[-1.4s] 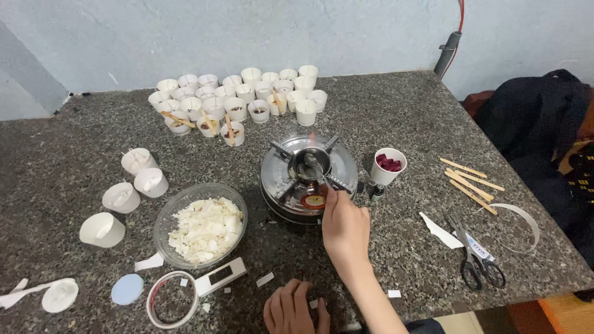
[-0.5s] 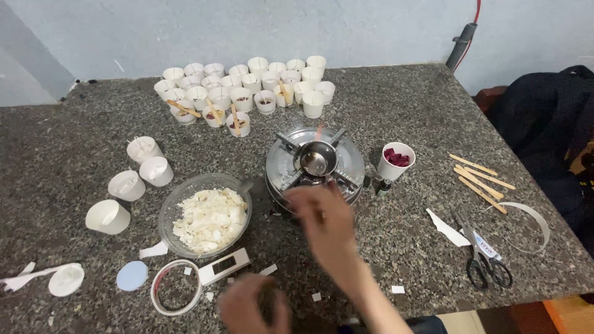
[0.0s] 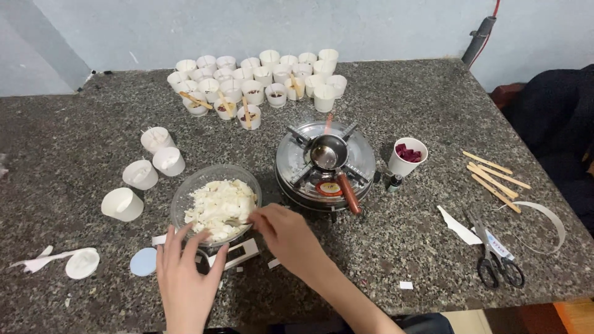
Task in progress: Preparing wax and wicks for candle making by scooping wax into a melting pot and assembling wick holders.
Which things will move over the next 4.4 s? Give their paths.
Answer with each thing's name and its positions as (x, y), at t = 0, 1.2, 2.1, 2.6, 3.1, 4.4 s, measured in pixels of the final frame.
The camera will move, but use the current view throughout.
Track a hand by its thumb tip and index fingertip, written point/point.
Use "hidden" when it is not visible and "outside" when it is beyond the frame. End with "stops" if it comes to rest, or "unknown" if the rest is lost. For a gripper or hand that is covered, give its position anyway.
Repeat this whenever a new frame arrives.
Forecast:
metal spoon: (243, 222) (243, 212) (355, 150) (355, 173) (271, 193) (256, 208)
white wax chunk: hidden hidden hidden hidden (231, 200) (221, 226)
left hand: (225, 247)/(211, 238) (210, 251)/(186, 244) (218, 236)/(214, 233) (232, 232)/(227, 219) (259, 217)/(243, 206) (215, 220)/(215, 215)
right hand: (255, 222)/(250, 217) (263, 199)/(252, 207) (384, 147)/(370, 146) (374, 164)/(360, 163) (277, 195)/(272, 190) (273, 200)/(260, 204)

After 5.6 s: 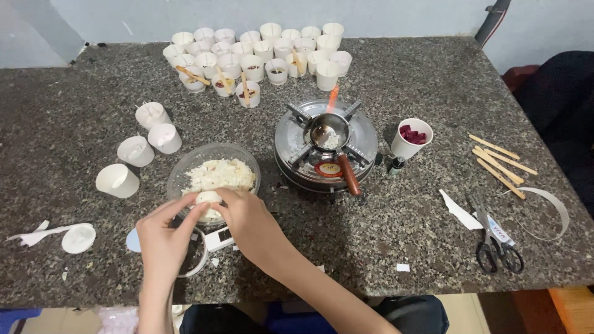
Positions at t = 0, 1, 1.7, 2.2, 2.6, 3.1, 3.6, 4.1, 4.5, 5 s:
metal spoon: hidden hidden (292, 201) (274, 181) (260, 191) (246, 201) (250, 196) (249, 178) (328, 123) (350, 140)
left hand: (205, 206)/(199, 194) (195, 205)/(193, 200) (239, 207)/(246, 196) (234, 196)/(231, 196) (250, 219)/(226, 187) (234, 223)/(206, 185) (232, 225)/(200, 185) (209, 221)/(207, 224) (235, 213)/(229, 210) (375, 187)/(338, 177)
right hand: (214, 206)/(213, 194) (249, 186)/(233, 190) (304, 163)/(288, 197) (299, 176)/(279, 184) (242, 164)/(248, 177) (254, 182)/(242, 203) (265, 177)/(249, 195) (273, 157)/(254, 175) (365, 110)/(342, 118) (359, 139)/(350, 144)

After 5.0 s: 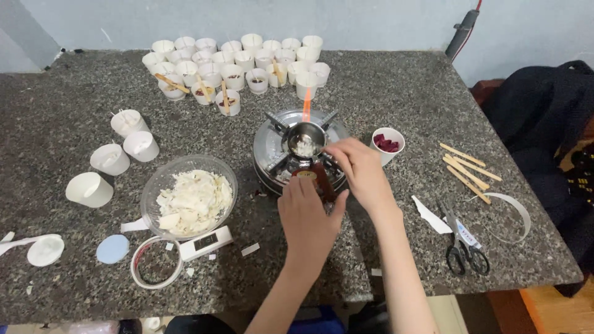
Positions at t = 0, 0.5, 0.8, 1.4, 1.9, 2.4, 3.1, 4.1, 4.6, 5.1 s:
metal spoon: (322, 148) (327, 148) (327, 144) (330, 129) (329, 133) (328, 135) (321, 132) (325, 129) (319, 142) (324, 137)
left hand: (347, 194)/(313, 184) (320, 192)/(299, 179) (305, 182)/(292, 177) (288, 166)/(276, 162) stops
right hand: (331, 147)/(323, 152) (342, 143)/(332, 151) (348, 139)/(334, 146) (351, 117)/(336, 128) (348, 131)/(337, 138) (350, 124)/(332, 133) (340, 125)/(328, 129) (348, 125)/(336, 128) (342, 136)/(330, 142) (341, 131)/(332, 137)

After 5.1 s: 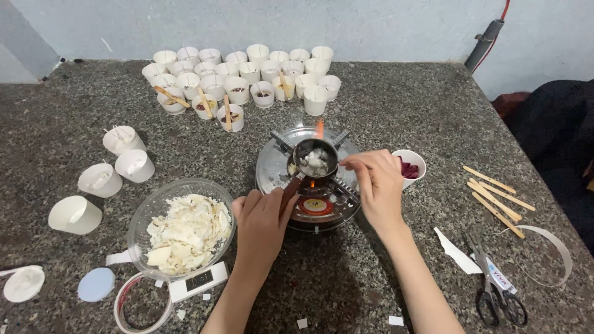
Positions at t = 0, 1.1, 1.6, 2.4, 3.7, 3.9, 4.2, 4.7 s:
metal spoon: (336, 164) (343, 159) (334, 165) (331, 160) (344, 163) (342, 161) (346, 153) (346, 163)
right hand: (356, 159)/(345, 165) (375, 147)/(355, 160) (357, 156)/(354, 173) (350, 158)/(343, 158) (373, 148)/(357, 160) (366, 148)/(351, 157) (373, 148)/(358, 152) (370, 147)/(353, 160)

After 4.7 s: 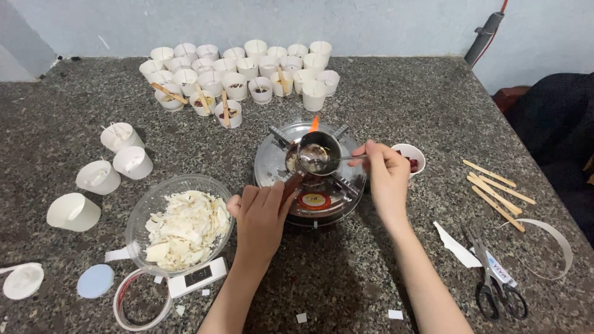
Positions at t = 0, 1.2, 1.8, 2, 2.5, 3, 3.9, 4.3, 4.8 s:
metal spoon: (345, 158) (342, 157) (336, 170) (336, 167) (342, 160) (342, 153) (340, 151) (342, 158) (344, 158)
right hand: (369, 141)/(352, 154) (373, 152)/(357, 162) (362, 162)/(349, 172) (362, 160)/(348, 171) (375, 152)/(359, 163) (372, 149)/(357, 157) (360, 149)/(347, 150) (365, 148)/(349, 154) (366, 143)/(353, 153)

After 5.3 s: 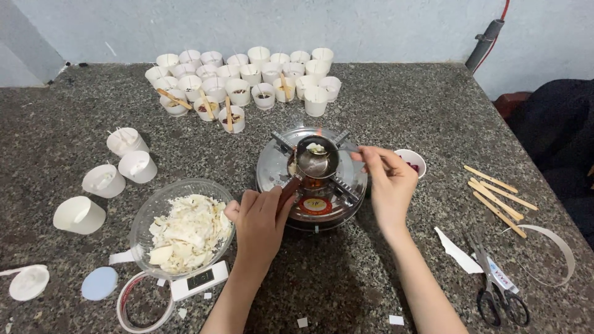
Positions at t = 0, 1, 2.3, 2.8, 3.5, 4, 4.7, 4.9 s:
metal spoon: (343, 149) (345, 146) (343, 156) (340, 159) (333, 158) (335, 164) stops
right hand: (366, 149)/(359, 147) (374, 144)/(366, 142) (366, 147)/(356, 152) (375, 150)/(355, 160) (369, 149)/(350, 157) (361, 152)/(345, 163) stops

